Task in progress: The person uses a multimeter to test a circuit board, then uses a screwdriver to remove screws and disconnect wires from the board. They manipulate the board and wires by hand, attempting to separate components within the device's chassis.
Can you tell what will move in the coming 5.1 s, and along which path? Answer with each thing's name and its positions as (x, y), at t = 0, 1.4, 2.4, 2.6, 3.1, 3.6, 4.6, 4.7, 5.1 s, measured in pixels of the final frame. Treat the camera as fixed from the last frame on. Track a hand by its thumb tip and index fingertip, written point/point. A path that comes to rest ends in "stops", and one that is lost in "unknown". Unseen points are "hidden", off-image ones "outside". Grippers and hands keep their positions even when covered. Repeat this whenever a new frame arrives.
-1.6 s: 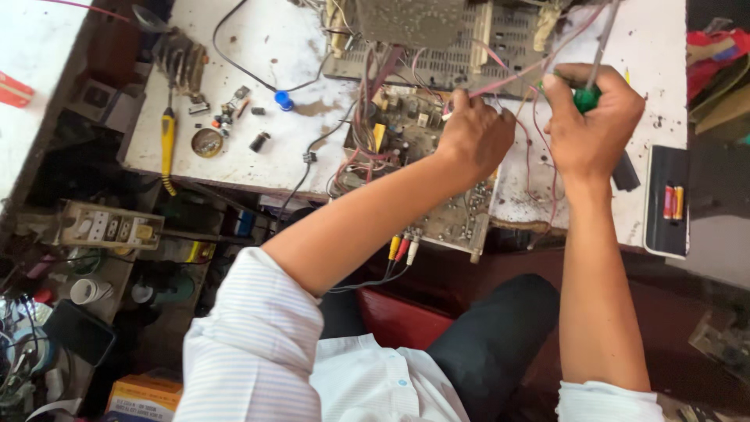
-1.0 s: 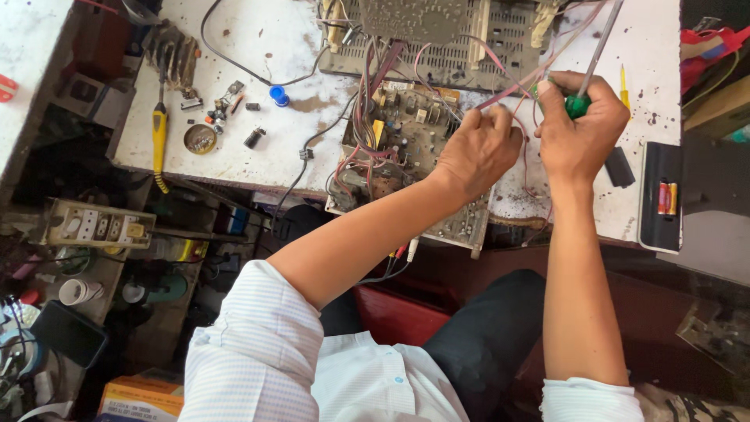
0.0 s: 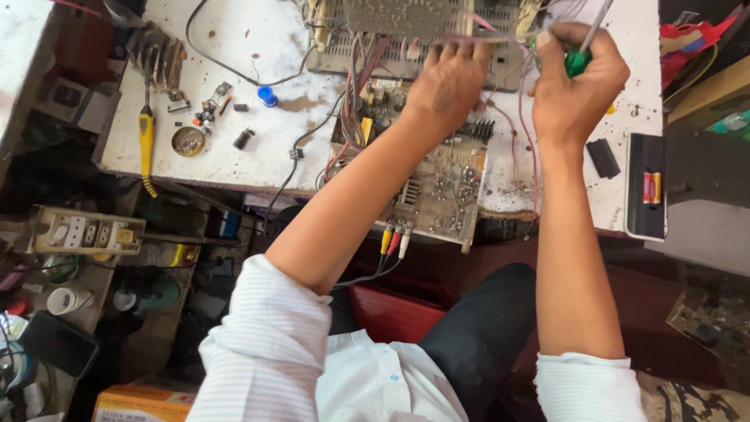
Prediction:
green-handled screwdriver: (580, 55) (442, 49) (447, 14) (448, 1) (547, 94) (503, 80) (571, 105) (588, 90) (624, 51)
small green board with pink ribbon cable: (531, 41) hidden hidden hidden outside stops
left hand: (484, 89)/(483, 36) (309, 19)/(311, 5) (412, 23)/outside (404, 7)/outside outside outside outside outside outside
right hand: (544, 39)/(551, 37) (415, 43)/(419, 35) (420, 15)/(427, 8) (425, 2)/outside (515, 87)/(515, 82) (483, 107)/(503, 52) (566, 112)/(578, 103) (572, 100)/(591, 88) (606, 58)/(629, 56)

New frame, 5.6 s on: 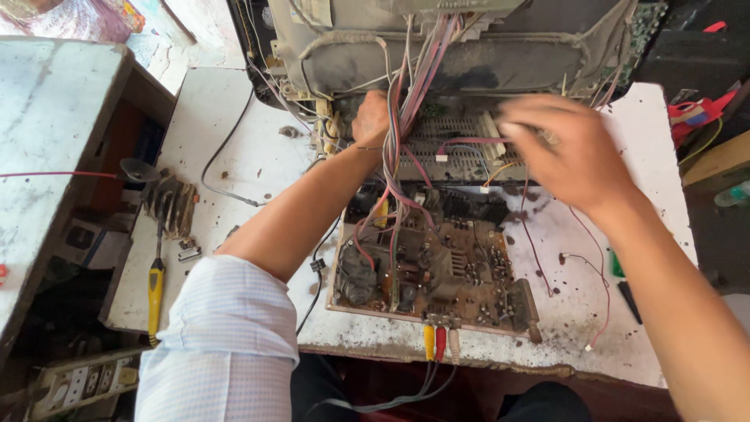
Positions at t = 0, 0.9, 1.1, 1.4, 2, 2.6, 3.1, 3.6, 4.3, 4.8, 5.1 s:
small green board with pink ribbon cable: (430, 110) hidden hidden hidden hidden (437, 103) stops
left hand: (403, 106)/(395, 113) (413, 128)/(409, 108) (408, 133)/(410, 120) (415, 123)/(418, 114) (417, 128)/(416, 129) (412, 132)/(410, 133) (423, 132)/(417, 131) (423, 133)/(419, 130) (427, 125)/(415, 131) (430, 126)/(419, 129) (427, 131)/(424, 124)
right hand: (521, 135)/(515, 121) (462, 122)/(433, 108) (461, 118)/(434, 98) (458, 115)/(437, 97) (452, 119)/(430, 107) (455, 115)/(449, 111) (463, 123)/(443, 120) (451, 124)/(439, 122) (450, 124)/(444, 123) (460, 119)/(452, 110) (636, 139)/(639, 128)

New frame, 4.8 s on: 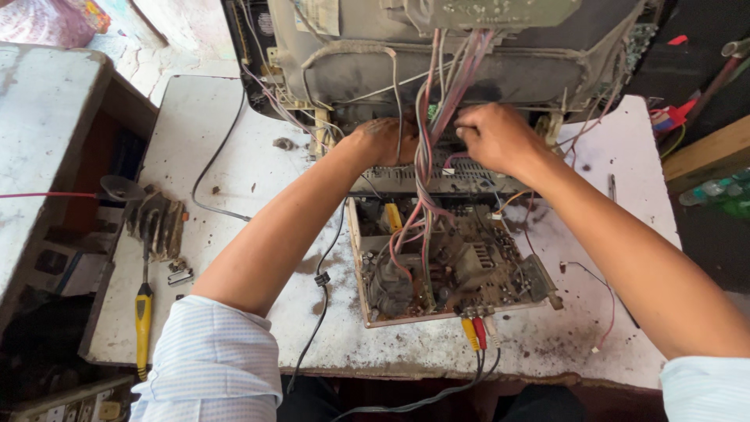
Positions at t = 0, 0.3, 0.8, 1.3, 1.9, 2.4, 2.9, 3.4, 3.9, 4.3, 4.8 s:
green-handled screwdriver: (605, 261) (605, 261) (640, 246) (737, 225) (464, 144) (458, 140) (460, 142) (463, 140) (455, 145) (452, 143) (458, 140)
left hand: (429, 139)/(415, 142) (426, 144)/(420, 137) (412, 153)/(406, 142) (423, 147)/(419, 141) (425, 144)/(418, 139) stops
right hand: (459, 132)/(450, 124) (630, 148)/(631, 138) (622, 285)/(647, 271) (736, 244)/(731, 241) (480, 164)/(487, 143) (472, 162)/(479, 141) (470, 161)/(476, 141) (469, 163)/(477, 141) (456, 171)/(464, 149) (446, 170)/(463, 146) (455, 165)/(460, 117)

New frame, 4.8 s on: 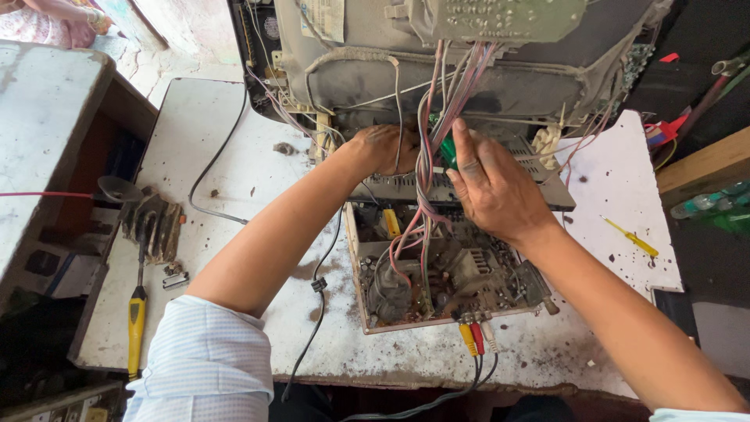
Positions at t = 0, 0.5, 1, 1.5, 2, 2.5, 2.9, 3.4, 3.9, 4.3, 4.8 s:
green-handled screwdriver: (446, 144) (436, 167) (441, 168) (440, 166) (447, 136) (442, 135) (426, 155) (428, 151) (441, 144) (713, 200) (602, 241)
left hand: (426, 151)/(412, 152) (431, 155)/(410, 151) (432, 158)/(416, 153) (428, 150)/(420, 146) (409, 138)/(400, 125) (412, 151)/(399, 125) (406, 146)/(407, 130) (398, 148)/(396, 144) (405, 152)/(404, 137) (414, 151)/(416, 141) (410, 160)/(408, 149)
right hand: (449, 172)/(455, 126) (444, 193)/(451, 183) (438, 186)/(449, 181) (436, 180)/(450, 177) (448, 154)/(465, 138) (457, 159)/(444, 139) (449, 193)/(424, 177) (452, 190)/(430, 173) (440, 167)/(450, 157) (645, 243)/(673, 249) (612, 251)/(632, 251)

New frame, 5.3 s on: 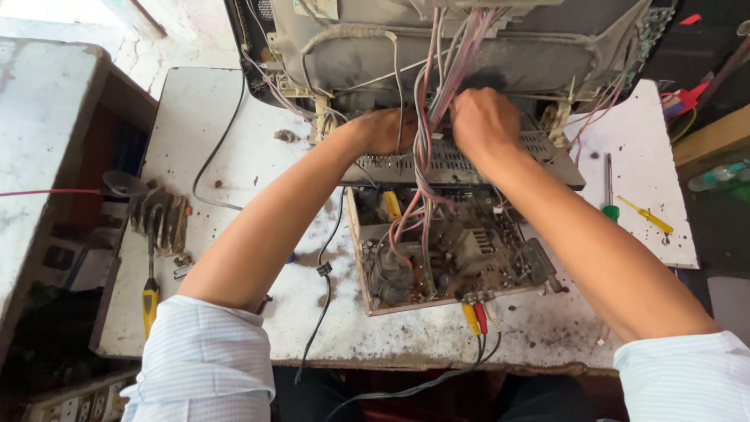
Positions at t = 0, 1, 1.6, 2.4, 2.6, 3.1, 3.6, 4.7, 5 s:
large dusty circuit board: (441, 247) (441, 247) (441, 247) (443, 256) (440, 263) (436, 272) (427, 276) (439, 254) (439, 254)
left hand: (413, 136)/(416, 130) (430, 138)/(431, 129) (427, 139)/(421, 122) (437, 304)/(358, 259) (472, 327)/(429, 275) (444, 302)/(423, 282) (431, 296)/(410, 281) (340, 136)/(369, 123) (402, 121)/(408, 115)
right hand: (461, 110)/(464, 118) (450, 118)/(451, 124) (497, 326)/(506, 253) (478, 315)/(476, 259) (499, 309)/(472, 260) (484, 211)/(469, 196) (460, 211)/(449, 211) (624, 224)/(630, 218) (607, 175)/(608, 171)

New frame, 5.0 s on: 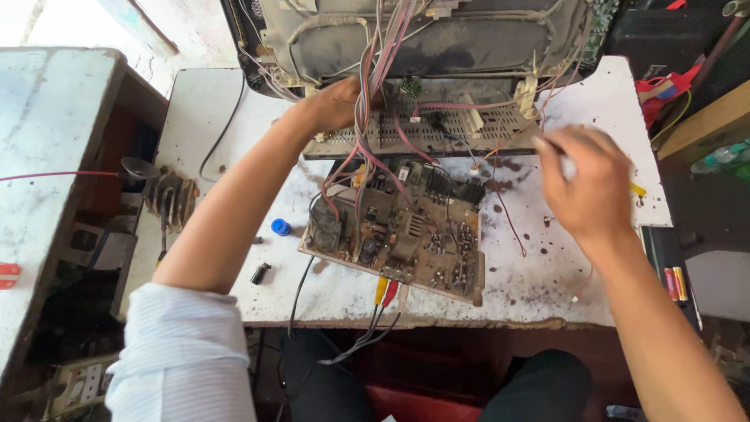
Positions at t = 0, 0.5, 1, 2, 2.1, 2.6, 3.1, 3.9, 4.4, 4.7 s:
green-handled screwdriver: (571, 173) (571, 173) (571, 173) (571, 173) (571, 173) (571, 173) (571, 173) (585, 180) (640, 134) (438, 115)
small green board with pink ribbon cable: (410, 87) (414, 92) (418, 83) (425, 86) (423, 85) (424, 91) (422, 89) (416, 91) (416, 91) hidden
left hand: (373, 103)/(380, 97) (394, 112)/(396, 105) (397, 119)/(396, 107) (403, 112)/(393, 108) (404, 112)/(393, 107) (408, 108)/(396, 101) (409, 111)/(394, 107) (356, 70)/(380, 69) (409, 118)/(404, 112) (405, 122)/(398, 117)
right hand: (543, 149)/(547, 145) (426, 102)/(428, 100) (434, 100)/(438, 88) (435, 107)/(436, 71) (436, 106)/(434, 83) (436, 109)/(423, 89) (434, 112)/(422, 82) (608, 237)/(578, 208) (649, 175)/(657, 160) (458, 140)/(458, 121)

